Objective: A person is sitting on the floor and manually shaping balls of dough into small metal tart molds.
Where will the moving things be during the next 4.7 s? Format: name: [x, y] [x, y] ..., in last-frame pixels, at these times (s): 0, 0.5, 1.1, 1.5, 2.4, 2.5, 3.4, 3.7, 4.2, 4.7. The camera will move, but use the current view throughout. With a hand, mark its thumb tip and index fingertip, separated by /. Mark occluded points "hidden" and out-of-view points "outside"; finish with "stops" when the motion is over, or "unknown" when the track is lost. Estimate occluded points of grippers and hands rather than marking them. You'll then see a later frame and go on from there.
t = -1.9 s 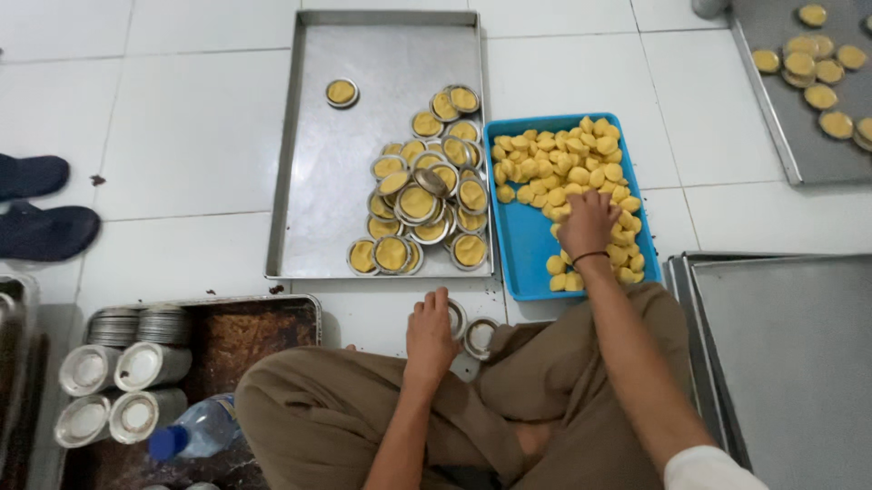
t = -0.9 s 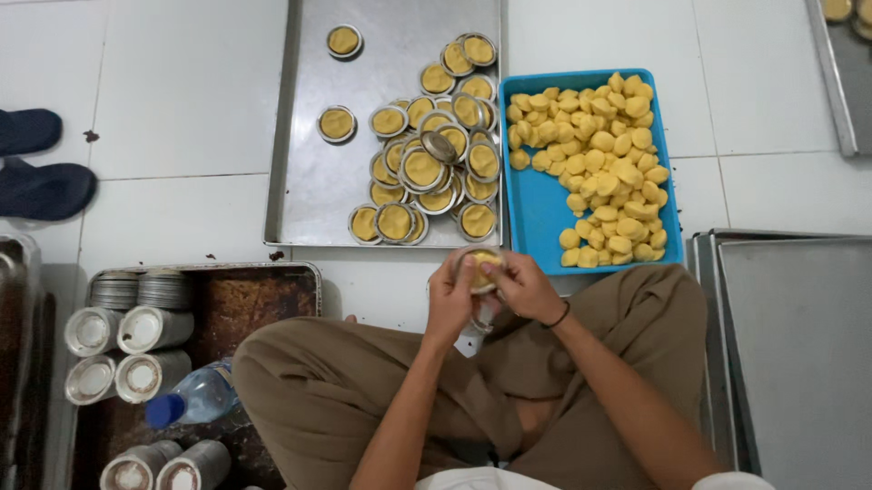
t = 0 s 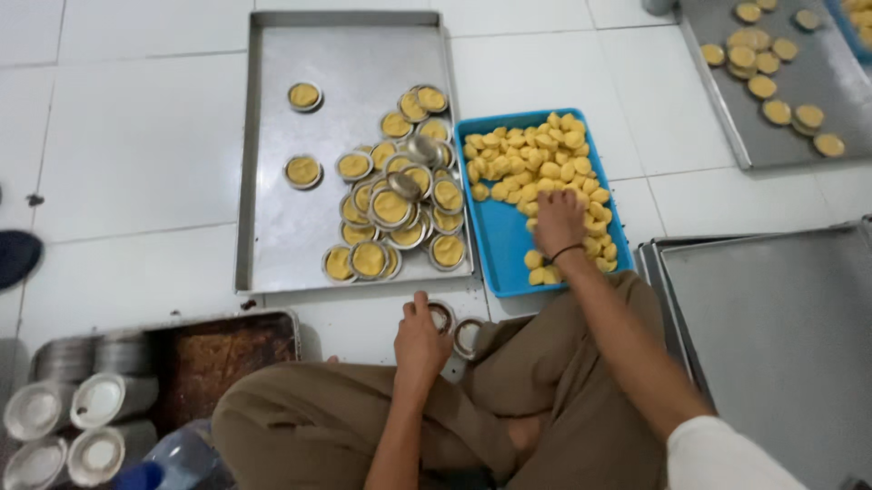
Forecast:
metal tart mold: [437, 317] [452, 307] [457, 296] [457, 295] [415, 120] stops
yellow dough ball: hidden hidden [451, 295] [456, 294] [415, 120] stops
metal tart mold: hidden hidden hidden hidden [440, 316] [440, 316] [449, 284] [449, 287] stops
yellow dough ball: hidden hidden hidden hidden [523, 225] [518, 241] [448, 287] stops
left hand: [449, 336]/[425, 303] [453, 298]/[439, 322] [460, 293]/[453, 271] [451, 284]/[454, 273] [445, 344]/[434, 300] [446, 348]/[434, 296] [438, 279]/[448, 269] [441, 284]/[447, 279] [458, 290]/[457, 274] [445, 282]/[453, 286]
right hand: [537, 224]/[540, 196] [560, 216]/[561, 204] [463, 271]/[461, 279] [457, 294]/[458, 296] [529, 216]/[534, 221] [533, 228]/[517, 229] [455, 286]/[452, 249] [444, 308]/[448, 253] [459, 277]/[452, 263] [454, 294]/[444, 278]

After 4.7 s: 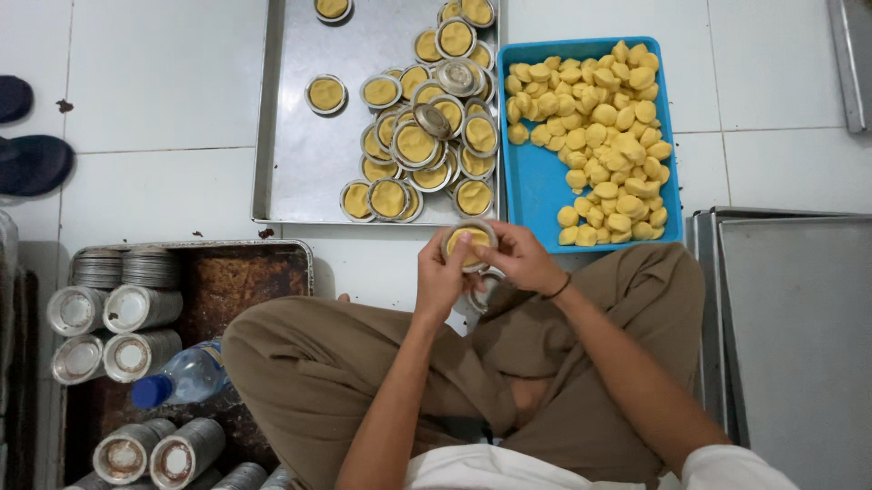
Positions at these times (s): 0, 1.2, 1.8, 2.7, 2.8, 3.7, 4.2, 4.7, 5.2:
metal tart mold: [470, 245] [376, 38] outside hidden hidden hidden hidden hidden hidden
yellow dough ball: [469, 245] [375, 38] outside hidden hidden hidden hidden hidden hidden
metal tart mold: hidden [457, 270] [464, 248] [474, 247] [473, 247] [381, 5] hidden hidden hidden
yellow dough ball: hidden hidden hidden [475, 249] [473, 247] [381, 4] hidden hidden hidden
metal tart mold: hidden hidden hidden hidden hidden [458, 269] [471, 255] [472, 242] [475, 242]
left hand: [465, 233]/[472, 238] [461, 295]/[454, 253] [455, 233]/[444, 258] [464, 237]/[479, 243] [462, 237]/[475, 242] [461, 298]/[449, 247] [472, 247]/[459, 264] [469, 237]/[475, 225] [461, 235]/[468, 224]
right hand: [473, 246]/[464, 228] [540, 134]/[544, 94] [598, 149]/[601, 185] [473, 241]/[469, 237] [476, 246]/[475, 241] [569, 221]/[567, 200] [551, 221]/[551, 217] [488, 226]/[482, 203] [477, 236]/[479, 241]

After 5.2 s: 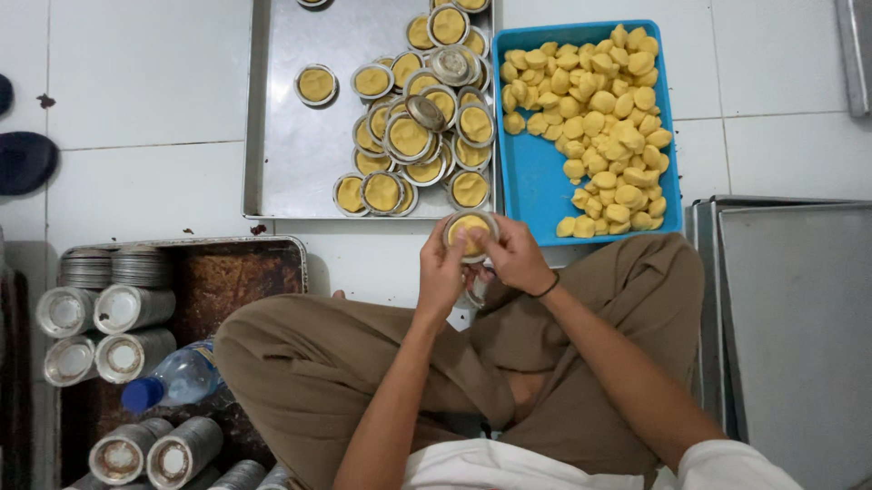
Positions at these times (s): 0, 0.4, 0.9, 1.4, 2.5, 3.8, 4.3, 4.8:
metal tart mold: [470, 235] [470, 237] [461, 2] hidden hidden hidden hidden hidden
metal tart mold: hidden hidden [454, 261] [454, 261] [464, 242] [483, 245] [458, 89] [471, 82]
yellow dough ball: hidden hidden hidden hidden [498, 214] [485, 245] [458, 89] [471, 82]
metal tart mold: hidden hidden hidden hidden hidden hidden [455, 268] [456, 243]
yellow dough ball: hidden hidden hidden hidden hidden hidden [512, 124] [505, 162]
left hand: [456, 229]/[463, 217] [479, 240]/[469, 216] [463, 286]/[449, 239] [447, 278]/[440, 248] [459, 229]/[474, 243] [475, 235]/[475, 223] [450, 292]/[453, 248] [442, 233]/[444, 245]
right hand: [472, 230]/[474, 235] [477, 217]/[480, 237] [560, 207]/[576, 184] [577, 201]/[583, 205] [501, 220]/[512, 183] [486, 224]/[490, 244] [519, 152]/[517, 118] [487, 175]/[512, 141]

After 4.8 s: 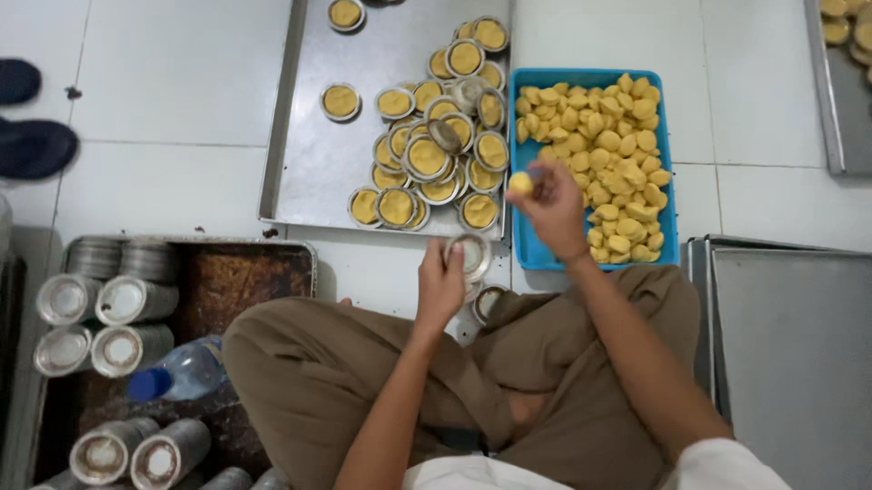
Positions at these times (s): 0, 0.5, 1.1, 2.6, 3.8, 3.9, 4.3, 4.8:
metal tart mold: [467, 257] [485, 257] [479, 257] [480, 54] stops
yellow dough ball: [520, 184] [482, 254] [481, 256] [480, 54] stops
yellow dough ball: hidden hidden hidden hidden [489, 253] [489, 253] [489, 252] [493, 272]
left hand: [455, 247]/[455, 259] [497, 261]/[490, 233] [466, 246]/[478, 233] [475, 242]/[483, 255] [473, 245]/[486, 234] [472, 243]/[486, 232] [475, 243]/[486, 231] [494, 248]/[496, 255]
right hand: [502, 195]/[528, 166] [486, 247]/[485, 258] [486, 246]/[482, 254] [640, 197]/[639, 230] [484, 256]/[489, 256] [487, 249]/[487, 252] [494, 234]/[501, 227] [489, 250]/[493, 247]

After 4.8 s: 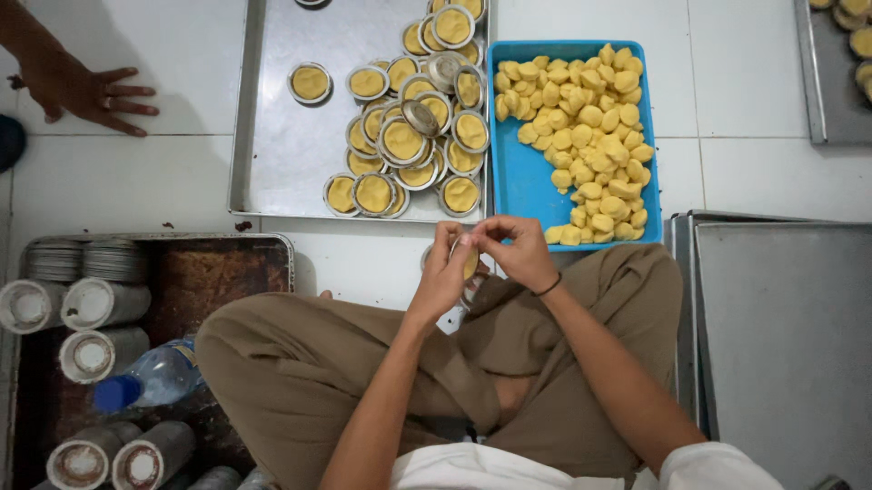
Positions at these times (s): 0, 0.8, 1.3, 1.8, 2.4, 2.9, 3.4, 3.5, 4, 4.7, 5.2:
metal tart mold: [465, 257] outside outside stops
yellow dough ball: [469, 261] outside outside stops
metal tart mold: hidden [441, 253] [445, 253] [460, 242] [466, 241] [462, 240] [471, 212] [438, 139] [463, 39] stops
yellow dough ball: hidden [524, 137] [530, 144] [503, 184] [464, 237] [464, 235] [470, 211] [439, 139] [463, 39] stops
metal tart mold: hidden hidden hidden hidden hidden hidden hidden [447, 259] [450, 258] [464, 236] [462, 235]
yellow dough ball: hidden hidden hidden hidden hidden hidden hidden hidden [552, 235] [464, 235] [463, 233]
left hand: [471, 235]/[474, 242] [435, 228]/[438, 230] [444, 231]/[445, 232] [441, 230]/[458, 222] [460, 231]/[465, 215] [455, 230]/[461, 217] [488, 246]/[448, 214] [482, 271]/[446, 226] [454, 269]/[447, 258] [461, 237]/[467, 219] [461, 234]/[462, 218]
right hand: [467, 237]/[471, 233] [536, 152]/[525, 134] [529, 147]/[532, 144] [567, 181]/[578, 215] [467, 236]/[468, 210] [462, 243]/[457, 228] [485, 201]/[485, 213] [499, 196]/[495, 164] [550, 240]/[551, 229] [475, 224]/[474, 238] [462, 235]/[466, 247]

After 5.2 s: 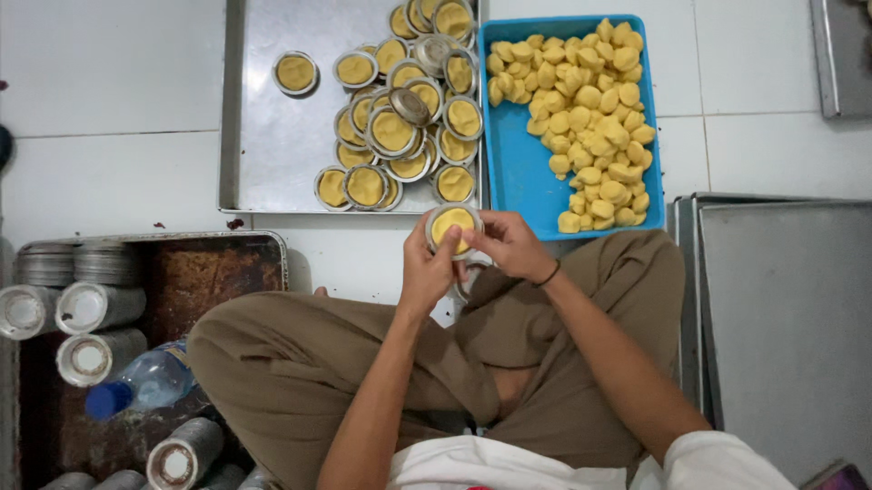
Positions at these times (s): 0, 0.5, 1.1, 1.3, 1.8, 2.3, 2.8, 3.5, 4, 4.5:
metal tart mold: [454, 230] [376, 98] [309, 61] stops
yellow dough ball: [454, 229] [374, 98] [309, 61] stops
metal tart mold: hidden [443, 252] [445, 248] [447, 234] [450, 231] [438, 239] [307, 7] outside stops
yellow dough ball: hidden hidden [505, 99] [506, 139] [443, 232] [440, 239] [304, 5] outside stops
metal tart mold: hidden hidden hidden hidden hidden hidden [446, 256] [455, 245] [465, 237] [456, 236]
yellow dough ball: hidden hidden hidden hidden hidden hidden hidden [590, 99] [459, 219] [454, 233]
left hand: [455, 227]/[456, 210] [464, 256]/[433, 218] [452, 257]/[444, 241] [435, 222]/[434, 241] [461, 231]/[461, 212] [433, 221]/[446, 220] [444, 274]/[436, 232] [458, 240]/[443, 257] [437, 222]/[465, 221] [448, 223]/[460, 206]
right hand: [456, 228]/[461, 240] [466, 197]/[471, 144] [513, 106]/[507, 91] [504, 142]/[514, 127] [468, 205]/[468, 223] [458, 211]/[455, 229] [531, 141]/[534, 108] [579, 96]/[592, 82] [458, 232]/[458, 206] [461, 220]/[460, 226]

